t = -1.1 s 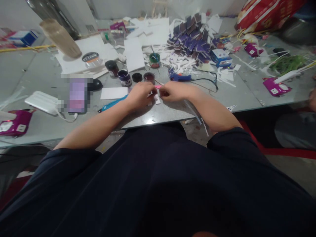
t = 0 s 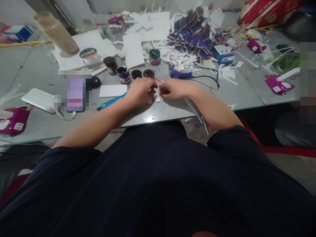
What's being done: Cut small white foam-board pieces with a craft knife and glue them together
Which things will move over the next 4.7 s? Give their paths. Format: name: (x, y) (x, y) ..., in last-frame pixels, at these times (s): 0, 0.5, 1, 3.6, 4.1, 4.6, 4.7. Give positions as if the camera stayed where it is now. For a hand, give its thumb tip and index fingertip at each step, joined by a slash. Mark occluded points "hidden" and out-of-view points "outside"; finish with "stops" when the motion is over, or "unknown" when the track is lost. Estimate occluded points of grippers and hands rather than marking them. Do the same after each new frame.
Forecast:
white rectangular foam-board card: (113, 90) (113, 90) (113, 90) (154, 82) (144, 71) (108, 82) (109, 84)
left hand: (150, 91)/(155, 89) (151, 92)/(154, 92) (150, 94)/(155, 94) (149, 94)/(153, 72) (140, 82)/(136, 62) (127, 78)/(112, 70) (124, 77)/(109, 66)
right hand: (164, 96)/(164, 97) (164, 97)/(164, 97) (164, 97)/(164, 97) (160, 81)/(160, 84) (154, 73)/(168, 78) (156, 81)/(166, 82) (156, 81)/(166, 82)

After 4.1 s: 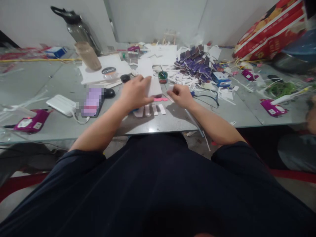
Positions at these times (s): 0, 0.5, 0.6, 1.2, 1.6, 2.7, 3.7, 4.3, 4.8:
white rectangular foam-board card: (154, 88) (123, 94) (123, 95) (123, 100) stops
small white foam-board strip: hidden (168, 91) (169, 91) (168, 91) (166, 101) (169, 108) stops
left hand: (149, 96)/(148, 80) (140, 92)/(127, 85) (136, 91)/(124, 81) (156, 108)/(158, 88) (159, 113)/(164, 96) (159, 114)/(164, 99) (162, 121)/(167, 111) (161, 122)/(168, 111) (168, 126)/(168, 113)
right hand: (162, 90)/(174, 94) (163, 96)/(172, 97) (163, 96)/(172, 97) (162, 95)/(165, 90) (163, 98)/(163, 95) (165, 102)/(166, 102) (175, 108)/(175, 109) (171, 108)/(171, 111) (175, 107)/(173, 109)

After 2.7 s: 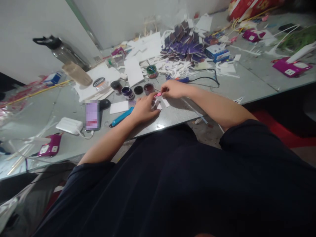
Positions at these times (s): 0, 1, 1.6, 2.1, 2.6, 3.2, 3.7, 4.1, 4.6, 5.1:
blue hot glue gun: (182, 80) (182, 80) (182, 80) (182, 80) (182, 80) (177, 81) (174, 82) (181, 64) (176, 66) (174, 73)
left hand: (157, 111)/(159, 94) (162, 117)/(166, 106) (161, 119)/(166, 105) (169, 121)/(166, 108) (183, 125)/(181, 103) (185, 125)/(185, 100) stops
right hand: (161, 97)/(162, 96) (172, 100)/(172, 102) (168, 102)/(169, 104) (171, 99)/(170, 102) (176, 99)/(174, 101) (184, 86)/(182, 81) (182, 87)/(176, 82) (183, 73)/(177, 62) (173, 73)/(171, 74) (174, 81)/(175, 79)

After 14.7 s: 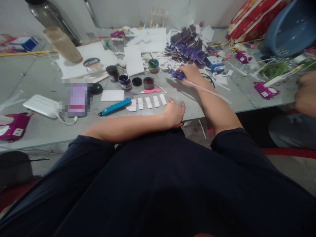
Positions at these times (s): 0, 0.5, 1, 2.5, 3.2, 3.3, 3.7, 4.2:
left hand: (180, 124)/(182, 101) (180, 124)/(183, 101) (180, 124)/(182, 101) (155, 109)/(155, 96) stops
right hand: (180, 80)/(176, 74) (177, 79)/(173, 73) (178, 82)/(174, 74) (163, 96)/(156, 100) (163, 99)/(155, 103) stops

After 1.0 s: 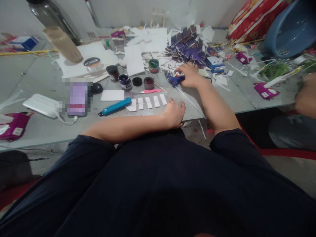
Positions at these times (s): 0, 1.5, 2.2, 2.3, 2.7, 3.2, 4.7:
left hand: (180, 124)/(182, 101) (155, 109)/(155, 96) (156, 108)/(156, 95) (155, 108)/(156, 95) (156, 108)/(157, 95) (156, 108)/(157, 95) (157, 106)/(157, 105)
right hand: (179, 82)/(174, 74) (163, 96)/(156, 100) (163, 99)/(156, 103) stops

